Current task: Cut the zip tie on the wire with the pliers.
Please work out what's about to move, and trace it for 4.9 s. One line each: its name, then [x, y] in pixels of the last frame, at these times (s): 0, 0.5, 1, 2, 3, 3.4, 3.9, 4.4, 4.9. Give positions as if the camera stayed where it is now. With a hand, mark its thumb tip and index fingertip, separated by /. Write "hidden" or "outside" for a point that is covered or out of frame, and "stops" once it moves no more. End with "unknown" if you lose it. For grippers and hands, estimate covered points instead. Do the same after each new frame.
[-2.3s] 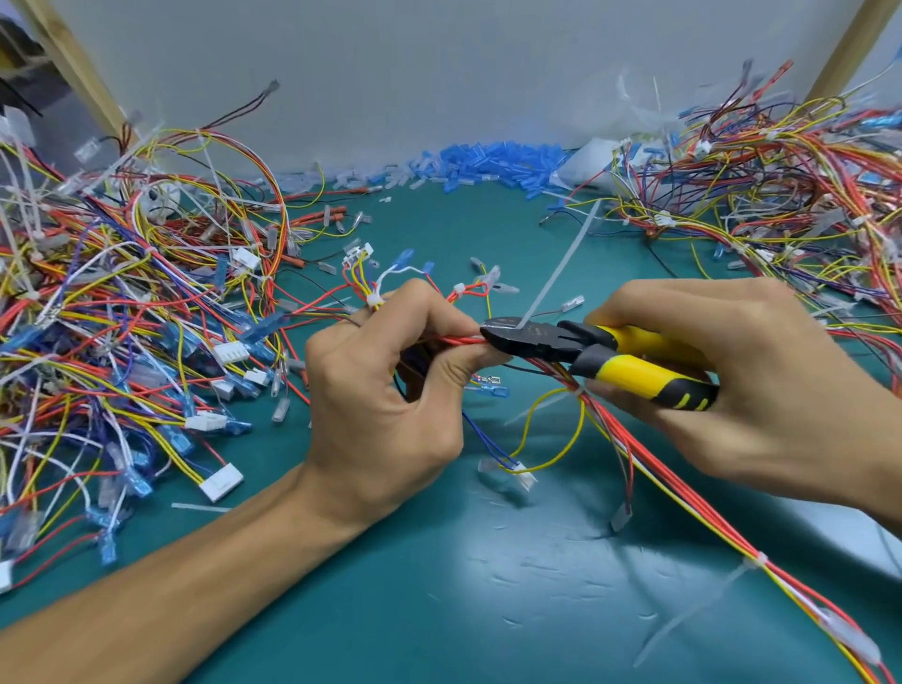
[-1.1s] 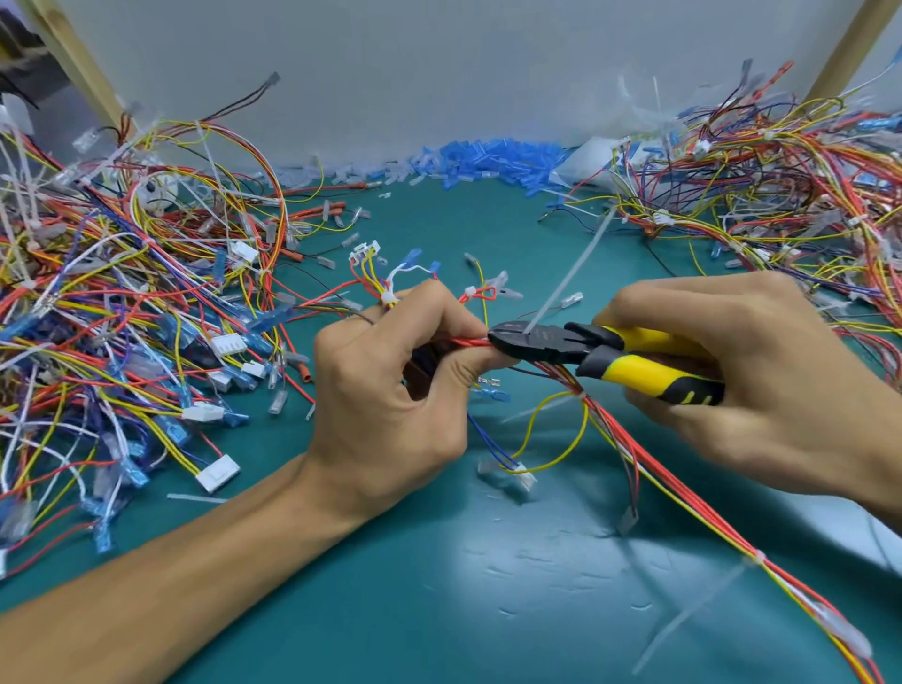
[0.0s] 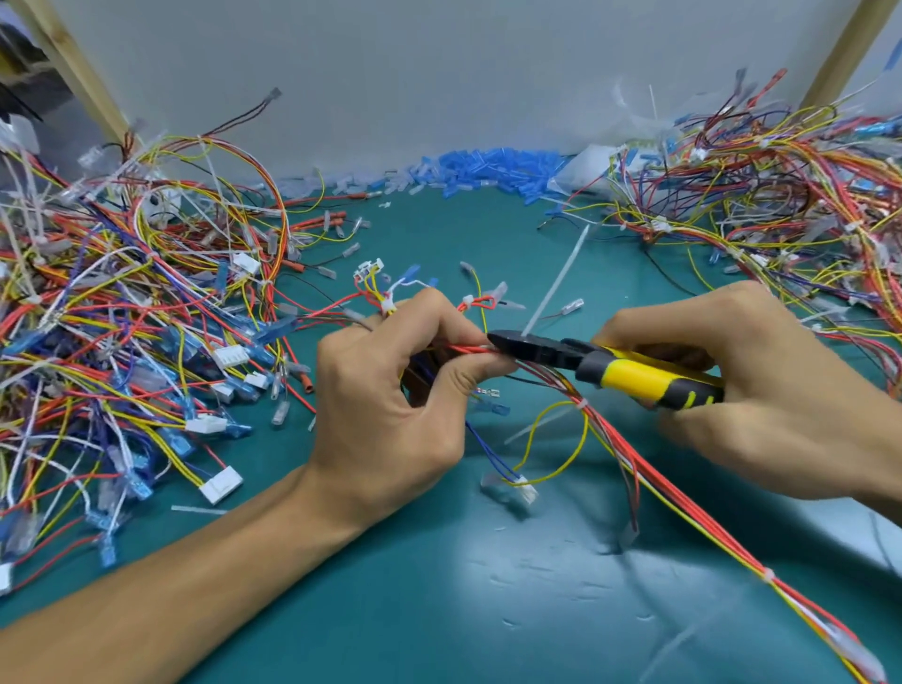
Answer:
right hand: [680, 418]/[620, 389] [669, 403]/[614, 386] [670, 406]/[611, 387] [639, 404]/[624, 387] [658, 402]/[575, 344] [643, 396]/[614, 380] [633, 404]/[575, 350] [664, 411]/[614, 377] [671, 421]/[615, 379]

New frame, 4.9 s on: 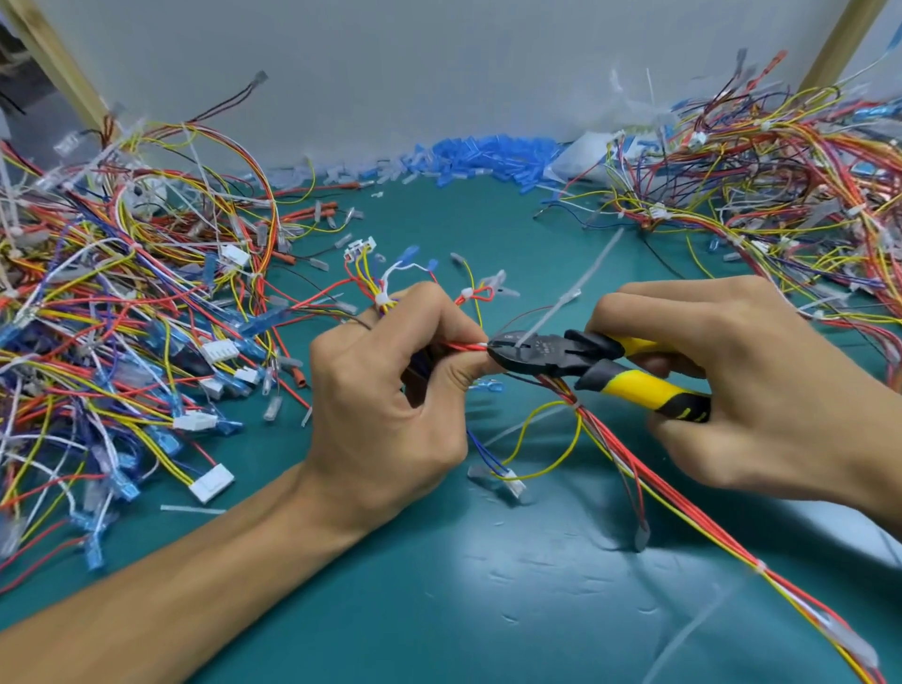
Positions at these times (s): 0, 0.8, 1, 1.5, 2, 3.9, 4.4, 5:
yellow and black cutting pliers: [598, 367] [593, 376] [591, 379] [594, 389] [592, 390] [653, 326] [746, 235] [748, 244]
multicolored wire harness with zip ties: [576, 406] [581, 412] [581, 416] [580, 429] [579, 435] [553, 334] [610, 239] [617, 229]
left hand: [474, 333]/[463, 355] [479, 343]/[465, 363] [477, 350]/[466, 367] [482, 354]/[471, 371] [479, 353]/[468, 371] [451, 271]/[445, 277] [450, 297]/[394, 170] [452, 281]/[455, 187]
right hand: [673, 410]/[616, 368] [649, 430]/[618, 371] [653, 434]/[621, 387] [664, 433]/[649, 405] [657, 430]/[649, 408] [600, 416]/[598, 414] [652, 283]/[644, 290] [658, 268]/[657, 271]

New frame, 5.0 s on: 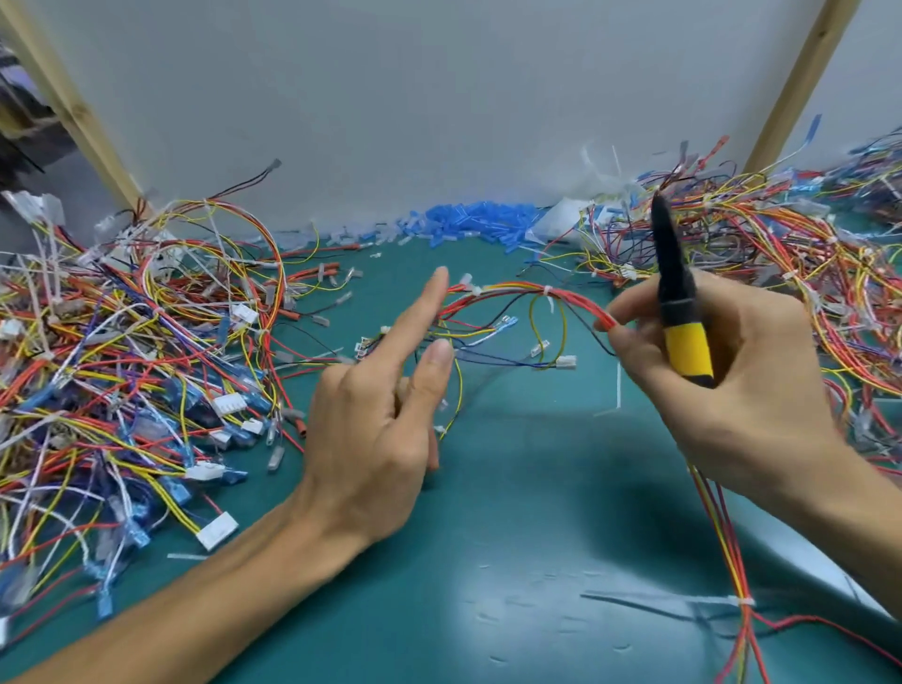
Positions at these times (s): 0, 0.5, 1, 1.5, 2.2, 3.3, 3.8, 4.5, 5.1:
yellow and black cutting pliers: [682, 313] [610, 415] [588, 393] [593, 341] [572, 374] [571, 375] [563, 383] [559, 393] [561, 393]
multicolored wire harness with zip ties: [575, 300] [568, 373] [528, 397] [539, 385] [524, 385] [525, 386] [525, 396] [519, 401] [520, 403]
left hand: [437, 344]/[440, 266] [474, 351]/[498, 366] [460, 372]/[463, 389] [436, 367]/[446, 361] [442, 366]/[456, 349] [466, 370]/[473, 393] [463, 374]/[461, 409] [469, 379]/[462, 404] [466, 384]/[463, 406]
right hand: [613, 332]/[612, 334] [624, 381]/[630, 393] [617, 421]/[598, 393] [558, 417]/[600, 347] [566, 386]/[569, 367] [572, 386]/[575, 347] [553, 403]/[557, 361] [551, 454]/[542, 367] [554, 430]/[534, 377]

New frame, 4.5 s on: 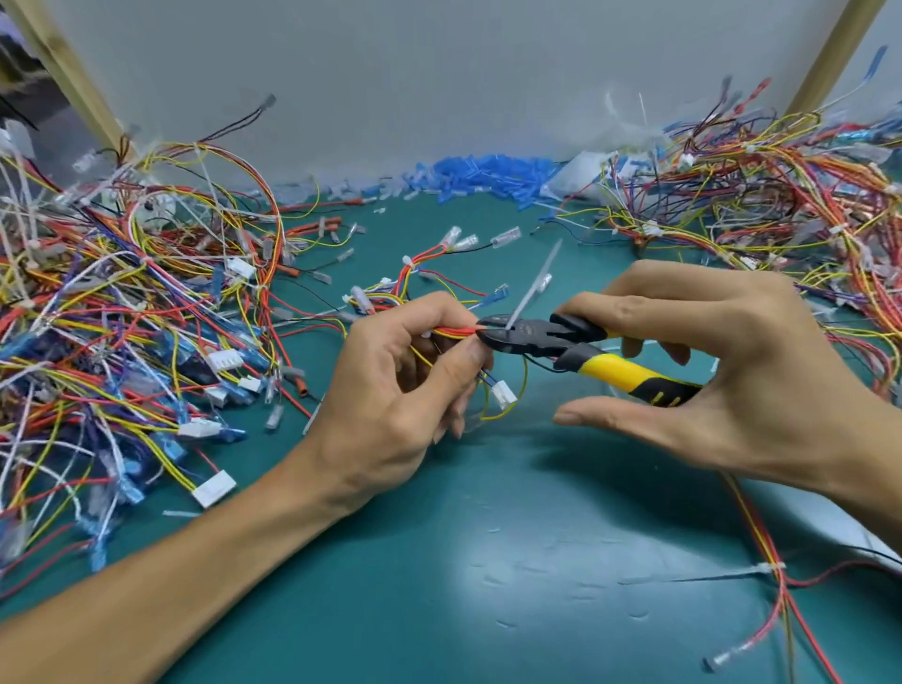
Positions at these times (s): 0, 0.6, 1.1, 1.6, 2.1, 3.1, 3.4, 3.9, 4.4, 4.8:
yellow and black cutting pliers: [581, 351] [582, 352] [574, 360] [574, 355] [574, 360] [581, 361] [593, 356] [590, 360] [589, 364] [594, 372]
multicolored wire harness with zip ties: [536, 360] [537, 361] [533, 363] [462, 333] [463, 337] [467, 345] [479, 346] [472, 351] stops
left hand: [481, 335]/[473, 363] [478, 340]/[475, 364] [486, 336]/[475, 364] [482, 330]/[478, 354] [486, 337]/[480, 360] [483, 351]/[482, 371] [487, 347]/[487, 369] [481, 352]/[478, 367] [482, 355]/[478, 372] [487, 360]/[487, 374]
right hand: [571, 416]/[563, 324] [574, 391]/[553, 334] [571, 386]/[562, 362] [568, 388]/[547, 333] [571, 386]/[547, 321] [583, 377]/[551, 303] [597, 348]/[573, 279] [580, 371]/[552, 303] [581, 381]/[550, 315] [584, 382]/[565, 363]

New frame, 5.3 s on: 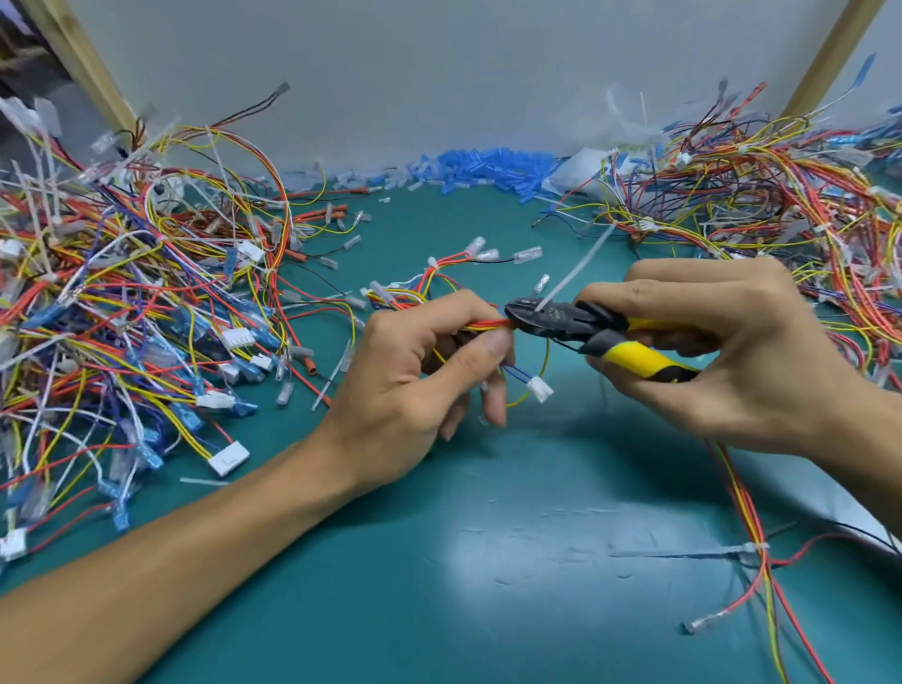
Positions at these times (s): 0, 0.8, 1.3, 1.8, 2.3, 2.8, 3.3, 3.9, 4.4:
yellow and black cutting pliers: [603, 336] [601, 350] [594, 341] [595, 350] [586, 335] [582, 341] stops
multicolored wire harness with zip ties: [493, 326] [489, 333] [484, 326] [482, 333] [474, 322] stops
left hand: [496, 325]/[505, 350] [497, 331]/[488, 363] [493, 324]/[487, 356] [490, 335]/[486, 365] [487, 322]/[482, 353] stops
right hand: [603, 347]/[571, 327] [612, 370]/[572, 344] [604, 363]/[568, 329] [604, 375]/[593, 358] [573, 380]/[546, 297] [577, 372]/[555, 294] [584, 374]/[575, 340] [581, 373]/[576, 359] [570, 379]/[551, 322]

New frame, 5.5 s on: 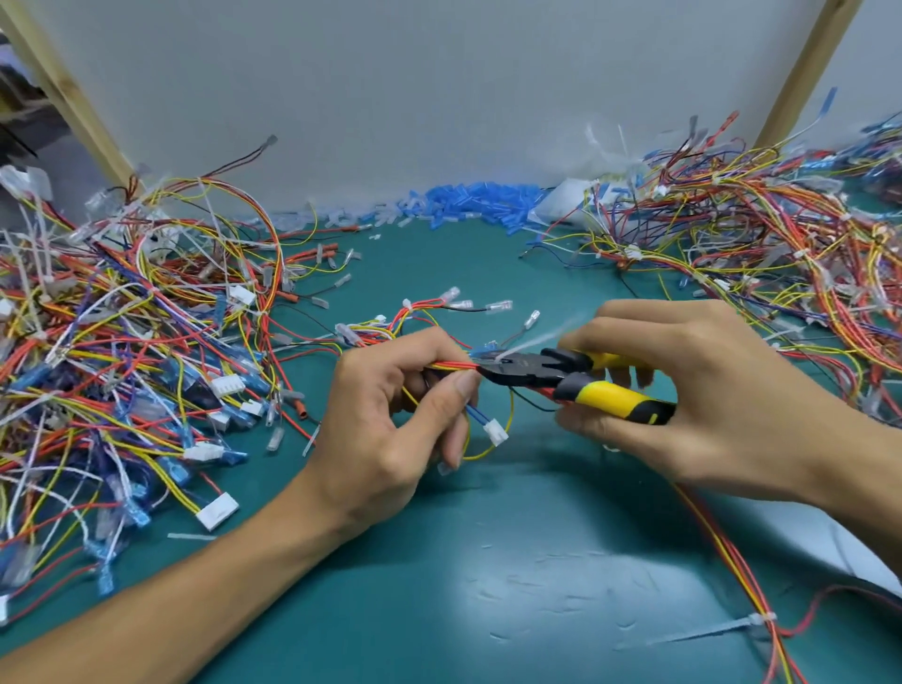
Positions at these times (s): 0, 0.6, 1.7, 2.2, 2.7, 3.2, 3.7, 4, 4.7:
yellow and black cutting pliers: [575, 379] [578, 393] [588, 392] [604, 340] [616, 325] [584, 371] [582, 375] [578, 373] [574, 374]
multicolored wire harness with zip ties: [465, 367] [463, 374] [468, 370] [544, 360] [554, 368] [551, 382] stops
left hand: [472, 367]/[469, 398] [473, 374]/[471, 402] [467, 369]/[469, 399] [452, 353]/[455, 384] [447, 345]/[452, 374] [455, 350]/[454, 379] [458, 352]/[457, 383] [458, 351]/[459, 379] [459, 348]/[462, 376]
right hand: [565, 416]/[573, 387] [577, 413]/[599, 411] [574, 406]/[615, 417] [561, 377]/[624, 391] [586, 367]/[587, 370] [565, 406]/[564, 379] [561, 413]/[570, 390] [563, 409]/[586, 403] [564, 397]/[568, 384]

